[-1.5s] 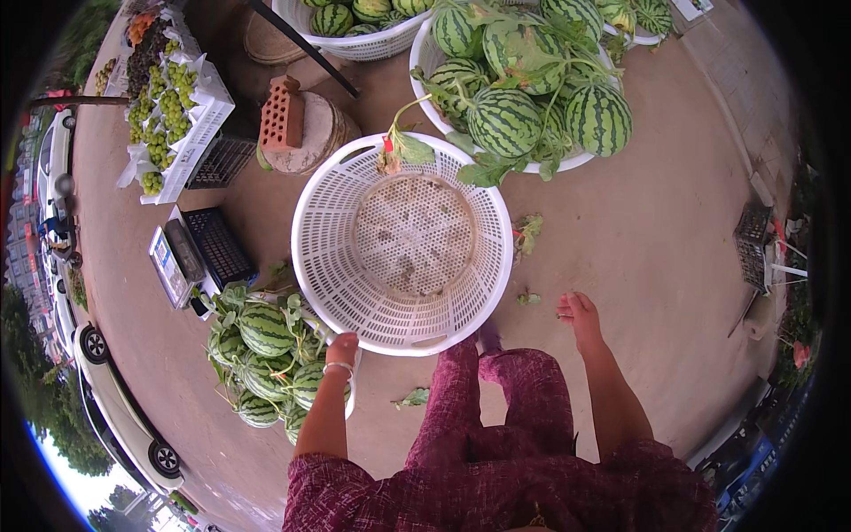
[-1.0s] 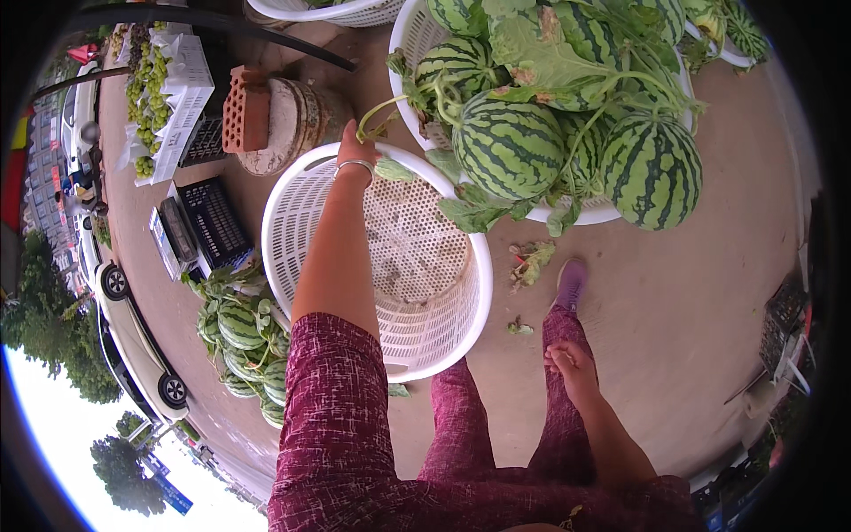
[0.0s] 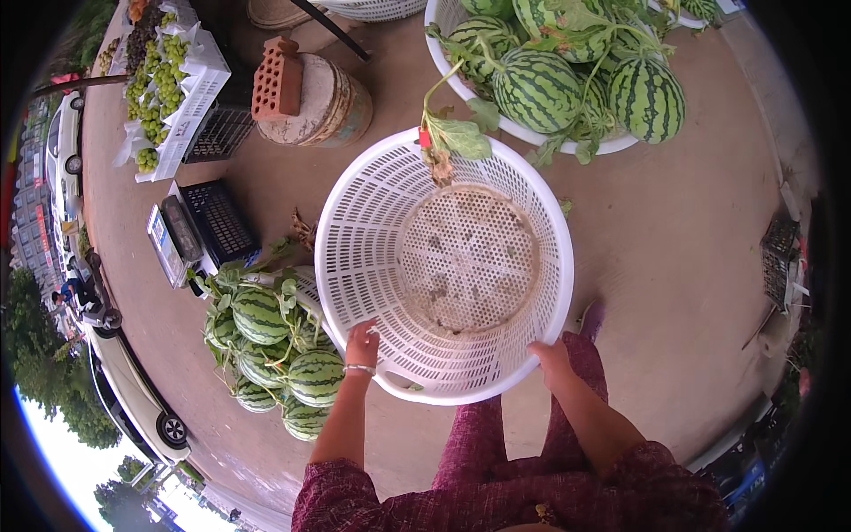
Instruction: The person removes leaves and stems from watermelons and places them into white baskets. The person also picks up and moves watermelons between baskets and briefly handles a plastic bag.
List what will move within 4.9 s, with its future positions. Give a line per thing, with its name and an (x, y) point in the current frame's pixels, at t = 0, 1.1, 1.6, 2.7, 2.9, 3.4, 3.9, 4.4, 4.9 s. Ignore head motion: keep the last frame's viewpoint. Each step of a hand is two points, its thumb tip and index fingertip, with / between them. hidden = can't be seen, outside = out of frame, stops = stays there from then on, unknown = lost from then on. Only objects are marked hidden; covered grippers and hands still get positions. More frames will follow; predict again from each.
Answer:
empty white plastic basket: (445, 266) (734, 268) (735, 246) stops
wilted green and brown leaf sprig: (449, 145) (449, 145) (449, 135) (393, 169) (384, 176) stops
left hand: (376, 335)/(374, 323) (485, 272)/(477, 263) (438, 126)/(431, 120) (390, 158)/(380, 152) (437, 141)/(438, 141) (433, 105)/(435, 106) (371, 140)/(372, 135) (431, 120)/(423, 108) (409, 124)/(415, 127)
right hand: (531, 349)/(533, 340) (706, 326)/(701, 323) (533, 202)/(526, 191) (458, 115)/(464, 99) (459, 113)/(463, 104) (467, 143)/(459, 131) (452, 107)/(460, 97) (449, 109)/(456, 108) (451, 106)/(457, 109)

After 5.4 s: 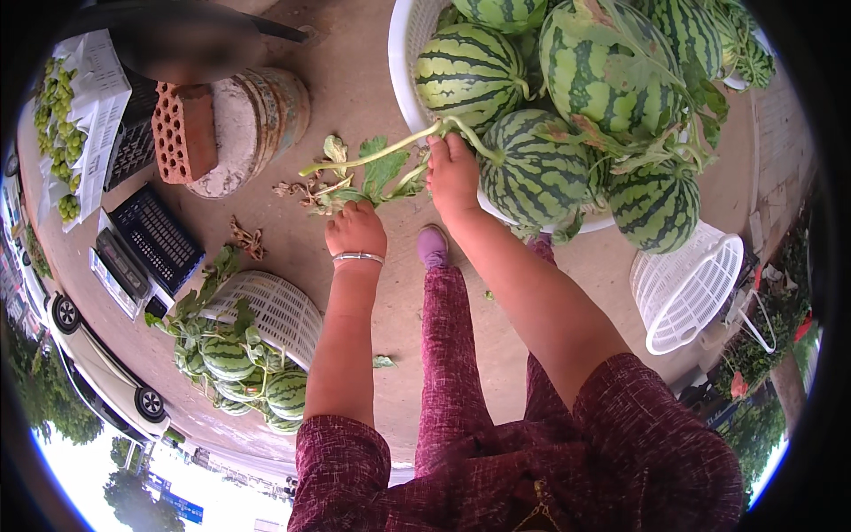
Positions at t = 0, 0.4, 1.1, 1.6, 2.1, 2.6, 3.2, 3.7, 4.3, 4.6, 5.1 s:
left hand: (365, 214)/(361, 216) (335, 227)/(342, 225) (415, 141)/(405, 144) (289, 230)/(292, 230) (344, 235)/(332, 220) (596, 169)/(591, 125) (644, 292)/(667, 277) (590, 145)/(565, 152) (364, 294)/(350, 294) (375, 287)/(361, 260) (590, 7)/(579, 2)
right hand: (429, 138)/(426, 146) (434, 130)/(419, 133) (432, 141)/(425, 139) (435, 143)/(432, 132) (527, 242)/(521, 226) (640, 176)/(630, 166) (640, 199)/(624, 172) (660, 219)/(645, 188) (634, 217)/(618, 186) (673, 224)/(650, 207) (736, 198)/(725, 189)

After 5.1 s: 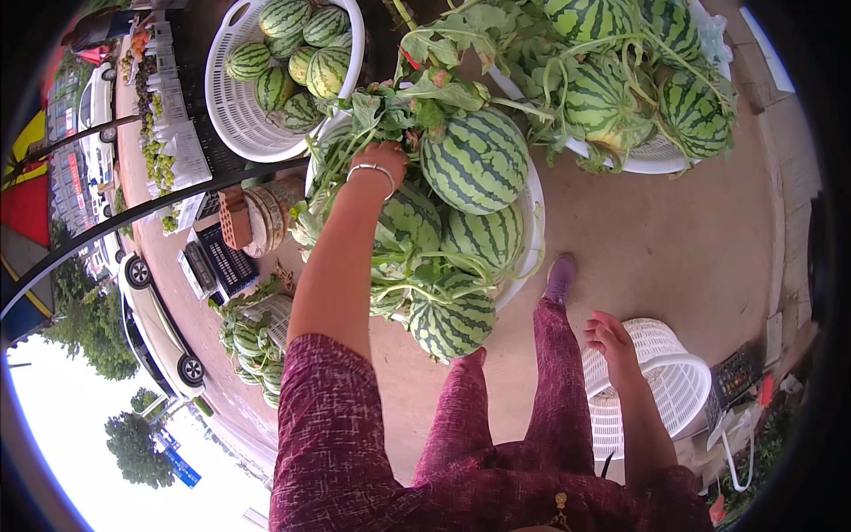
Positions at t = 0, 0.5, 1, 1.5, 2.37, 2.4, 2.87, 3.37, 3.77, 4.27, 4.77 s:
left hand: (397, 169)/(404, 160) (394, 150)/(392, 151) (411, 205)/(404, 196) (389, 148)/(387, 149) (395, 161)/(395, 164) (393, 163)/(394, 165) (382, 156)/(388, 156) (291, 232)/(287, 219) (302, 281)/(290, 268) (597, 169)/(594, 156) (581, 118)/(572, 103)
right hand: (601, 327)/(594, 315) (600, 312)/(592, 301) (417, 156)/(418, 142) (407, 159)/(405, 167) (396, 142)/(400, 152) (394, 141)/(397, 152) (388, 142)/(386, 152) (397, 148)/(402, 148) (561, 202)/(557, 195) (639, 120)/(635, 99) (643, 127)/(625, 109)

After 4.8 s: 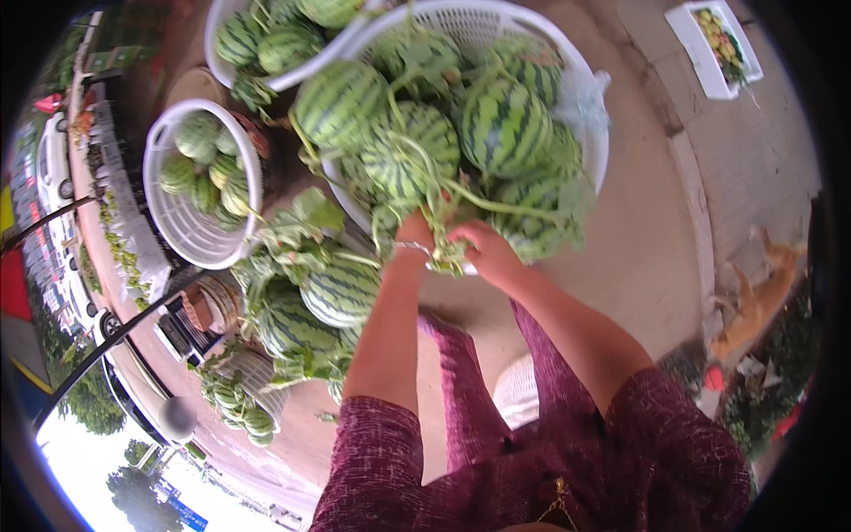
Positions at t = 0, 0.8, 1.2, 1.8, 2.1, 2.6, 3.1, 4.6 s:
crumpled clear plastic bag: (584, 101) (584, 101) (584, 101) (577, 101) (587, 85) (637, 276) (545, 382) (702, 145)
left hand: (414, 231)/(408, 214) (396, 227)/(396, 220) (412, 300)/(418, 294) (505, 322)/(504, 315) (535, 313)/(531, 307) (606, 305)/(578, 273) (540, 373)/(542, 358) (737, 127)/(722, 123)
right hand: (449, 256)/(429, 245) (482, 258)/(475, 249) (530, 297)/(525, 289) (581, 152)/(579, 134) (612, 137)/(611, 118) (671, 278)/(673, 277) (553, 398)/(542, 367) (733, 124)/(720, 103)

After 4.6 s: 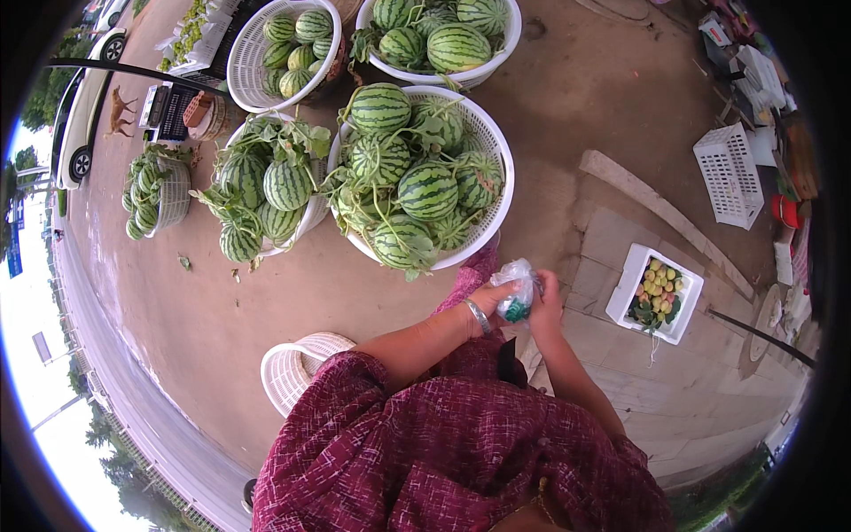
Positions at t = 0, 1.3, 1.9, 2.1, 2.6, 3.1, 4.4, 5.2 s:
crumpled clear plastic bag: (515, 290) (561, 142) outside outside stops
large light-green striped watermelon with vine: (457, 48) (457, 48) (457, 48) (457, 48) (461, 62) (460, 58) (487, 29) (480, 142)
left hand: (518, 279)/(524, 281) (510, 142)/(515, 149) (472, 106)/(478, 109) (451, 89)/(456, 92) (425, 57)/(427, 71) (426, 57)/(431, 74) (467, 71)/(479, 65) (492, 191)/(483, 163)
right hand: (531, 287)/(534, 273) (571, 118)/(552, 94) outside outside (489, 57)/(486, 65) (481, 47)/(477, 60) (472, 0)/(481, 18) (442, 135)/(425, 138)

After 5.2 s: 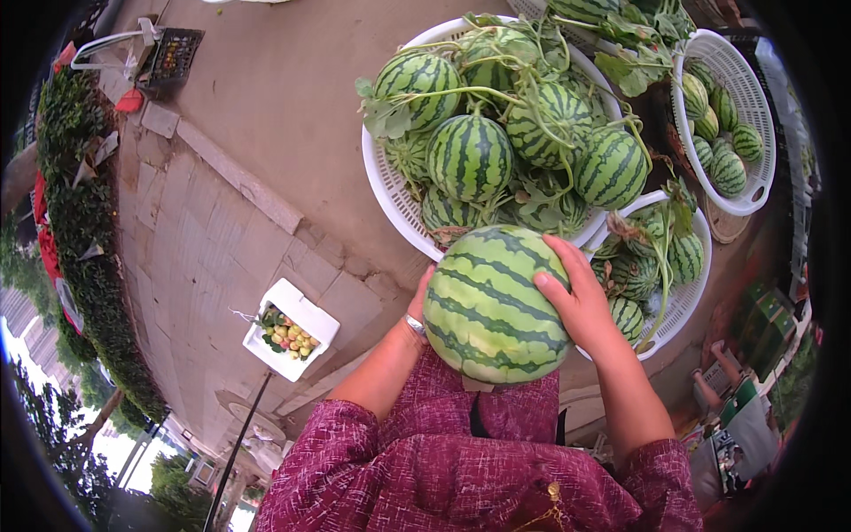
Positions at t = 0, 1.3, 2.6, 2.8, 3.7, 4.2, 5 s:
large light-green striped watermelon with vine: (500, 305) (382, 214) (404, 221) (405, 218) (381, 223) (406, 224) (406, 224)
left hand: (437, 260)/(478, 262) (360, 210)/(395, 201) (340, 190)/(368, 198) (338, 188)/(366, 193) (319, 205)/(339, 205) (451, 310)/(452, 312) (615, 271)/(611, 273)
right hand: (540, 282)/(552, 242) (398, 241)/(406, 197) (449, 262)/(459, 243) (442, 262)/(455, 235) (460, 300)/(460, 285) (546, 330)/(540, 323) (583, 331)/(576, 325)

